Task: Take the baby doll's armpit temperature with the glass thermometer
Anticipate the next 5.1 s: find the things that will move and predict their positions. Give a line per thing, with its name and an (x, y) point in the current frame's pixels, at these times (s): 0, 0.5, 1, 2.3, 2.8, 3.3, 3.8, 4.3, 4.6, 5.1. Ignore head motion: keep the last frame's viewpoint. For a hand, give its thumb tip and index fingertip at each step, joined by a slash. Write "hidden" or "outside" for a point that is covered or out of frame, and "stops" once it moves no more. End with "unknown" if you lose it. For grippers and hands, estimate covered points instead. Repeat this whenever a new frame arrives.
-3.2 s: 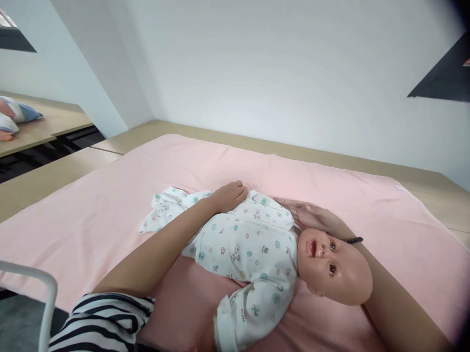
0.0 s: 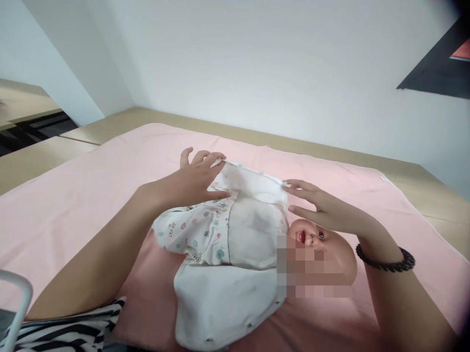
glass thermometer with blue end: hidden hidden hidden (288, 179) (287, 188) (286, 183) (284, 179) (307, 158) (313, 160) (379, 148)
left hand: (231, 192)/(229, 169) (235, 188)/(225, 177) (236, 190)/(227, 175) (248, 181)/(266, 165) (245, 175)/(252, 182) (250, 181)/(261, 170) (250, 186)/(257, 173) (248, 182)/(250, 150) (224, 145)/(218, 137) (221, 155)/(221, 151)
right hand: (292, 211)/(279, 188) (289, 208)/(277, 187) (287, 214)/(270, 205) unknown

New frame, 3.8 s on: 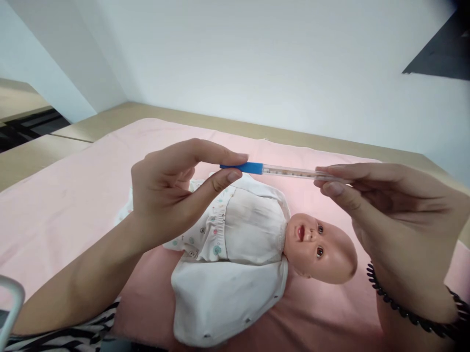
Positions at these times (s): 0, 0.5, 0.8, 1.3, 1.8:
glass thermometer with blue end: (279, 171) (305, 148) (312, 152) (383, 137) (300, 175)
left hand: (241, 179)/(248, 165) (240, 175)/(240, 139) (215, 137)/(208, 128) (215, 148)/(215, 145) (223, 174)/(221, 168)
right hand: (327, 186)/(333, 171) (345, 167)/(351, 155) (343, 151)/(343, 153) (345, 153)/(343, 158) (311, 179)/(314, 180)

